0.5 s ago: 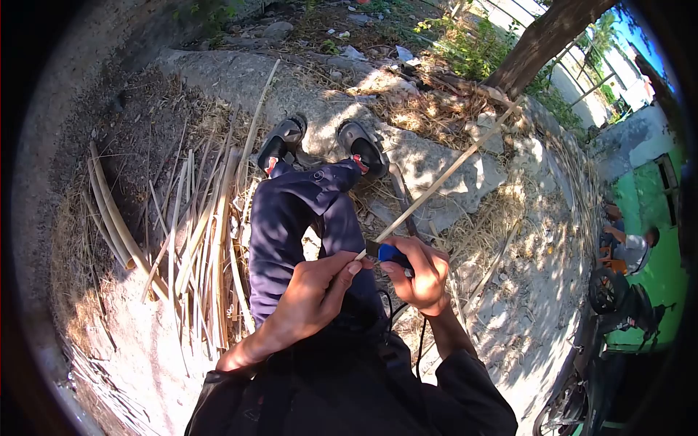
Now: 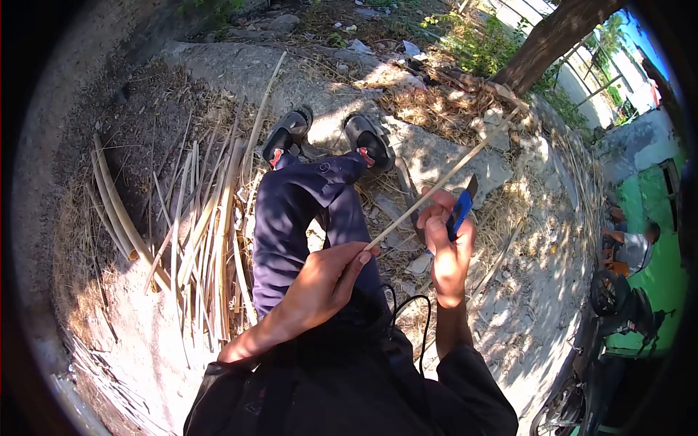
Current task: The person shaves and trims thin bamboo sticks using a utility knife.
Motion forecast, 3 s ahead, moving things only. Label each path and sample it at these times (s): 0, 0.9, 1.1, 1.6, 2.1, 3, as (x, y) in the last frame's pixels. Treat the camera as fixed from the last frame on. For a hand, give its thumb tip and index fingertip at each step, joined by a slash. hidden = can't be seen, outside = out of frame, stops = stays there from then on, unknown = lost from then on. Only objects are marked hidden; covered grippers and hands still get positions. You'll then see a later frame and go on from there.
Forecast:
thin bamboo stick: (433, 190) (430, 187) (435, 174) (435, 168) (436, 166) (422, 196)
blue utility knife: (461, 208) (399, 231) (376, 250) (374, 254) (382, 244) (467, 187)
left hand: (368, 254)/(375, 247) (343, 263)/(339, 262) (345, 262)/(343, 265) (347, 266)/(338, 262) (343, 265)/(334, 263) (330, 276)/(324, 286)
right hand: (424, 218)/(427, 198) (406, 231)/(407, 216) (367, 255)/(378, 240) (363, 260)/(376, 242) (372, 246)/(386, 230) (440, 184)/(434, 176)

